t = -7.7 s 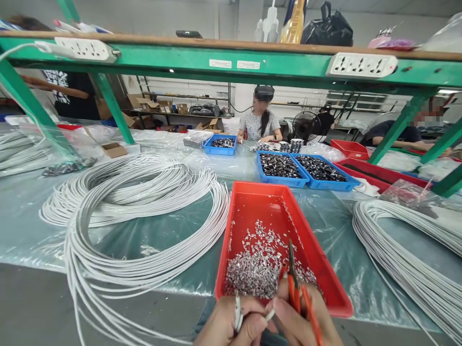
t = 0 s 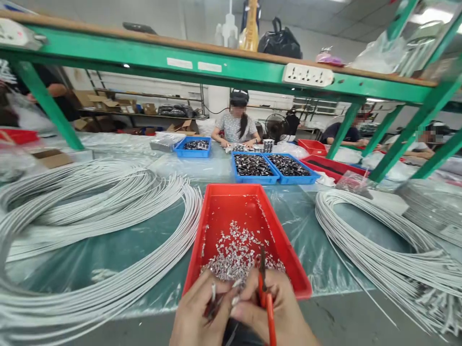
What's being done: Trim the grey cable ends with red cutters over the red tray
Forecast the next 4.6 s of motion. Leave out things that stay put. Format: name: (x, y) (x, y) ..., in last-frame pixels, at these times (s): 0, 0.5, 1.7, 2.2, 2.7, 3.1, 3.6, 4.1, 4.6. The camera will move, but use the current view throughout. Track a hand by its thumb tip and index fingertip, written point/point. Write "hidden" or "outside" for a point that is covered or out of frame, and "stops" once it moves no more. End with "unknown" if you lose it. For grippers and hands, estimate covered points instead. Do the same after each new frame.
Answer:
red-handled cutters: (266, 298) (270, 271) (260, 299) (254, 308) (255, 312) (252, 310) (254, 312) (321, 252) (253, 274)
bunch of grey cables: (215, 300) (228, 296) (214, 291) (221, 297) (222, 296) (223, 296) (213, 316) (211, 315) (231, 298)
right hand: (236, 294)/(250, 301) (265, 287)/(255, 250) outside/(256, 272) (267, 324)/(255, 269) outside/(244, 294) (265, 321)/(252, 274) outside/(247, 291) (298, 247)/(300, 240) (234, 294)/(239, 255)

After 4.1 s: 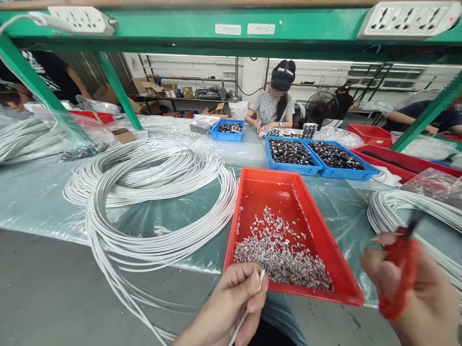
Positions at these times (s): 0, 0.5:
red-handled cutters: (401, 264) (300, 265)
bunch of grey cables: (254, 290) (273, 280)
left hand: (263, 270)/(261, 296) (274, 273)/(275, 295)
right hand: (362, 251)/(362, 243) (278, 279)/(282, 242)

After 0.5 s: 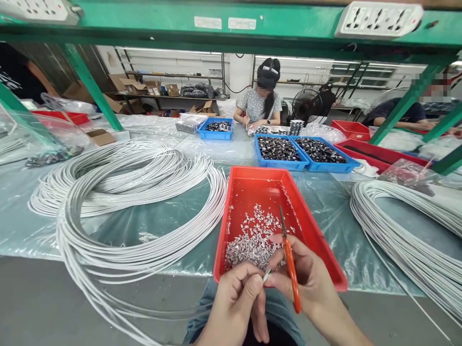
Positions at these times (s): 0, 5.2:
bunch of grey cables: (264, 279) (234, 267)
left hand: (264, 272)/(266, 293) (262, 266)/(255, 274)

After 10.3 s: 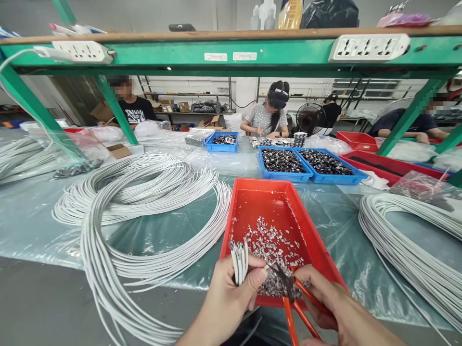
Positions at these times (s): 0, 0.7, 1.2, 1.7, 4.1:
red-handled cutters: hidden (298, 300) (296, 295) (361, 254) (296, 322)
bunch of grey cables: (240, 264) (245, 273) (242, 266) hidden (238, 286)
left hand: (269, 267)/(266, 273) (275, 275)/(276, 280) (275, 271)/(274, 278) unknown

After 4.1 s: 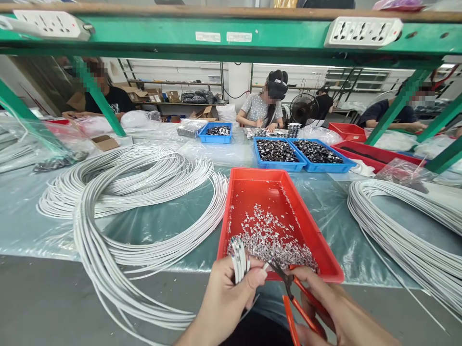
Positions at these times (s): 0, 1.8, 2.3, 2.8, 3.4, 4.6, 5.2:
red-handled cutters: (292, 291) (295, 271) (296, 240) (300, 259) (294, 243) hidden (284, 273)
bunch of grey cables: (240, 262) (237, 263) (228, 278) (242, 259) (253, 269) (243, 242) (243, 245)
left hand: (263, 267)/(262, 280) (264, 266)/(265, 274) (236, 298)/(266, 325) (258, 267)/(254, 288) (282, 280)/(271, 285) (264, 247)/(262, 252) (263, 250)/(263, 255)
right hand: (300, 318)/(287, 275) (271, 262)/(277, 277) (291, 250)/(291, 224) (288, 272)/(287, 249) (283, 262)/(277, 238) unknown

